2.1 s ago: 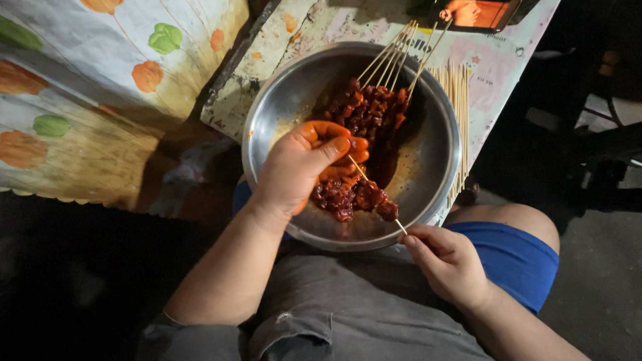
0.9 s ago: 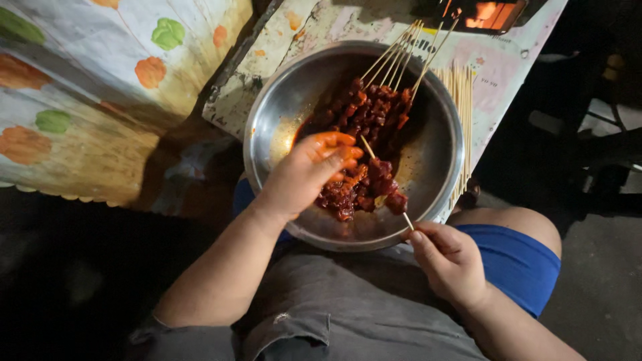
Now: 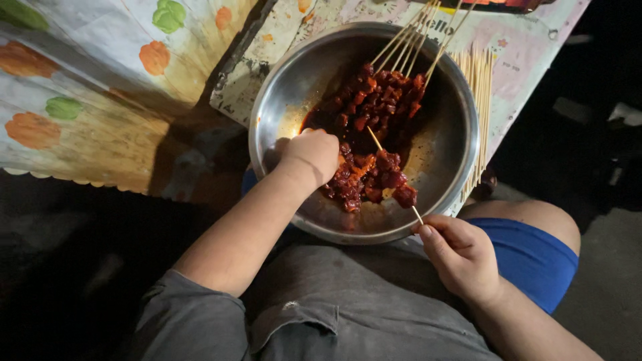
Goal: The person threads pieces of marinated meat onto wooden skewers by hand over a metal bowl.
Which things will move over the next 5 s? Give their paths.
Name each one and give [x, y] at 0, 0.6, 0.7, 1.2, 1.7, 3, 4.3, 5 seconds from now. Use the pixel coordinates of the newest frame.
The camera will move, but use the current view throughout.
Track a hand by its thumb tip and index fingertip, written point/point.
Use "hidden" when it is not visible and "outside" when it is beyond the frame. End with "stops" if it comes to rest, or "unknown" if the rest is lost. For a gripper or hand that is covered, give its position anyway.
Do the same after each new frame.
wooden skewer with meat: [396, 178] [400, 175] [401, 174] [388, 184] [384, 185] [385, 189] [391, 178] [445, 117]
marinated meat piece: [387, 161] [391, 157] [393, 156] [378, 167] [376, 173] [376, 175] hidden hidden
marinated meat piece: hidden [335, 136] [337, 138] [346, 139] [347, 139] [362, 155] [369, 142] [405, 117]
left hand: [328, 157]/[322, 162] [327, 125]/[338, 119] [325, 127]/[338, 123] [335, 127]/[345, 120] [342, 133]/[351, 122] [356, 145]/[368, 140] [392, 182]/[397, 156] [369, 187]/[358, 155]
right hand: [426, 232]/[414, 228] [429, 230]/[416, 224] [428, 227]/[417, 223] [418, 232]/[409, 229] [416, 236]/[408, 228] [411, 237]/[406, 228] [418, 232]/[407, 227] [523, 125]/[526, 125]

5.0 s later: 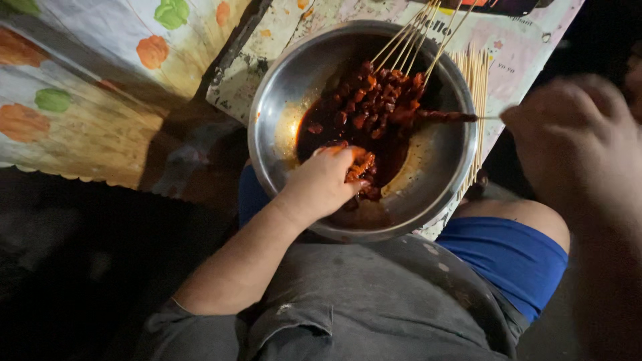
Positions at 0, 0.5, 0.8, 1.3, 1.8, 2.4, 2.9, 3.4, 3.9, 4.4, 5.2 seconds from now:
wooden skewer with meat: [443, 117] [438, 59] [438, 59] [438, 59] [438, 59] hidden hidden hidden hidden hidden hidden
wooden skewer: hidden hidden hidden hidden hidden [432, 188] [417, 175] [412, 179] [409, 181] [405, 175] [383, 187]
left hand: [367, 186]/[356, 154] [369, 205]/[362, 178] [369, 204]/[358, 185] [369, 204]/[360, 186] [372, 191]/[367, 170] [315, 143]/[309, 132] [317, 137]/[308, 135] [336, 161]/[340, 158] [338, 160]/[342, 159] [350, 133]/[358, 115] [348, 123]/[351, 119]
right hand: [520, 126]/[523, 126] [526, 77]/[523, 75] [477, 116]/[487, 123] [470, 118]/[478, 123] [524, 105]/[520, 105] [464, 242]/[436, 235] [437, 234]/[420, 220] [437, 238]/[425, 227] [435, 237]/[423, 228] [431, 230]/[421, 219] [410, 238]/[400, 233]

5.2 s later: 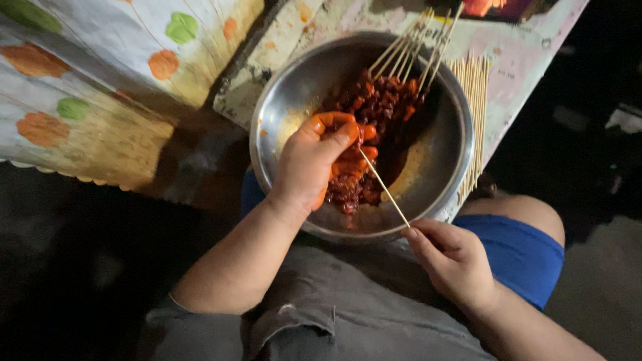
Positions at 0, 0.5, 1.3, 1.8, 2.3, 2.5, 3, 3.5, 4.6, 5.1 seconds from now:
wooden skewer: [384, 188] [389, 190] [390, 188] [393, 187] [391, 187] [391, 183] [387, 192] [388, 197] [393, 176] [392, 175]
marinated meat piece: [355, 138] [366, 145] [369, 150] [367, 146] [373, 153] [372, 142] [372, 163] [377, 174] [391, 170] [390, 171]
left hand: [347, 125]/[351, 121] [358, 136]/[360, 129] [362, 143]/[364, 135] [353, 135]/[365, 135] [366, 149]/[375, 139] [355, 141]/[368, 121] [365, 153]/[373, 144] [374, 168]/[382, 159] [330, 152]/[330, 146] [332, 161]/[337, 153]
right hand: [411, 238]/[401, 233] [412, 237]/[405, 229] [419, 231]/[411, 223] [418, 232]/[410, 225] [412, 232]/[405, 225] [415, 232]/[404, 231] [411, 241]/[403, 233] [407, 240]/[404, 234] [417, 225]/[408, 220] [417, 223]/[409, 220]

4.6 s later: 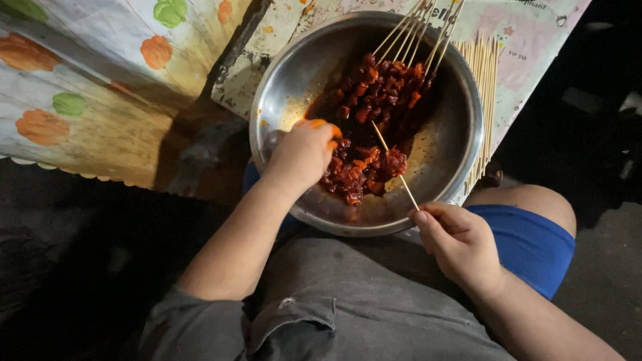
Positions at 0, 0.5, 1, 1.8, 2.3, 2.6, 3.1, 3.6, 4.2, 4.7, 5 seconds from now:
wooden skewer: [396, 168] [395, 168] [393, 170] [395, 169] [396, 168] [395, 168] [392, 171] [391, 163] [381, 175] stops
marinated meat piece: [394, 162] [393, 164] [391, 165] [393, 164] [394, 163] [393, 163] [389, 165] [389, 160] [379, 174] stops
marinated meat piece: hidden hidden hidden [344, 143] [349, 149] [353, 148] [352, 146] [351, 133] [345, 130] [350, 132] [353, 131]
left hand: [331, 144]/[331, 138] [334, 153]/[339, 145] [341, 163]/[339, 154] [357, 150]/[354, 139] [362, 155]/[360, 139] [363, 154]/[365, 141] [363, 152]/[365, 138] [356, 134]/[361, 119] [336, 113]/[346, 106] [344, 124]/[353, 113] [341, 120]/[358, 113]

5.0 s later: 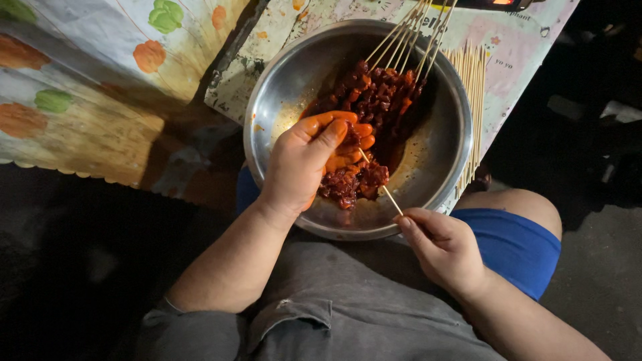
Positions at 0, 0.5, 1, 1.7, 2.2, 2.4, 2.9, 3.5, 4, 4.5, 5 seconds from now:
wooden skewer: [377, 176] [377, 185] [381, 181] [384, 180] [383, 172] [385, 170] [377, 176] [398, 159] [396, 162] [394, 163] [391, 165]
marinated meat piece: [376, 174] [377, 186] [380, 181] [385, 177] [381, 171] [392, 188] [388, 194] [408, 181] [406, 183] stops
marinated meat piece: [350, 135] [359, 155] [364, 151] [372, 157] [368, 141] [370, 139] [363, 151] [398, 161] [397, 163] [394, 164] [392, 167]
left hand: [338, 124]/[355, 117] [360, 150]/[374, 147] [350, 138]/[370, 134] [369, 152]/[385, 150] [377, 156]/[386, 152] [396, 178]/[406, 173] [362, 144]/[380, 147] [343, 149]/[341, 136] [339, 177]/[343, 177] [330, 185]/[333, 184] [344, 145]/[353, 127]
right hand: [404, 225]/[398, 218] [404, 230]/[399, 225] [407, 228]/[399, 224] [408, 227]/[399, 223] [404, 227]/[398, 224] [405, 226]/[399, 223] [401, 228]/[399, 223] [419, 217]/[413, 214] [418, 220]/[411, 215] stops

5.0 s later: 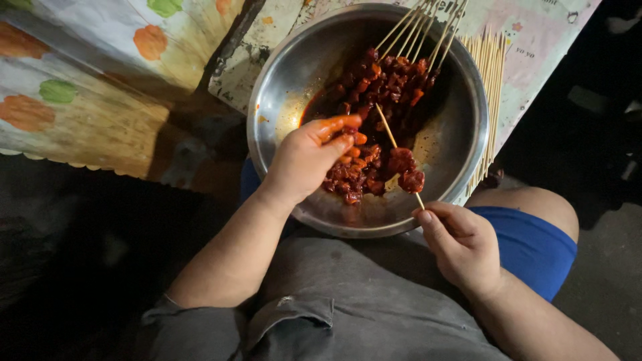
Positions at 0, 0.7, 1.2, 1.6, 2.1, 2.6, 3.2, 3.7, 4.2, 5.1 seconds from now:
wooden skewer: [400, 158] [379, 176] [382, 179] [386, 183] [385, 183] [389, 168] [398, 160] [399, 162] [382, 174] [385, 177]
marinated meat piece: [411, 180] [395, 195] [397, 197] [400, 202] [399, 202] [403, 190] [411, 184] [410, 184] [399, 197] [399, 199]
marinated meat piece: [401, 160] [380, 180] [382, 182] [385, 185] [384, 186] [391, 173] [401, 166] [401, 167] [383, 182] [388, 184]
marinated meat piece: [349, 135] [338, 122] [353, 139] [362, 152] [364, 155] [381, 151] [390, 142] [390, 144] [373, 160] [379, 166]
marinated meat piece: hidden hidden hidden hidden hidden hidden hidden [335, 129] [346, 121] [357, 132]
left hand: [352, 137]/[362, 118] [329, 109]/[336, 102] [351, 130]/[360, 123] [361, 136]/[373, 141] [366, 148]/[381, 150] [352, 141]/[361, 121] [328, 157]/[333, 156] [336, 125]/[349, 114] [336, 116]/[351, 114] [347, 129]/[355, 123]
right hand: [424, 219]/[416, 214] [411, 230]/[406, 222] [412, 228]/[408, 221] [411, 231]/[409, 222] [412, 233]/[407, 225] [418, 224]/[411, 221] [426, 220]/[417, 214] [427, 221]/[418, 216] [416, 231]/[408, 227] [414, 229]/[408, 224]

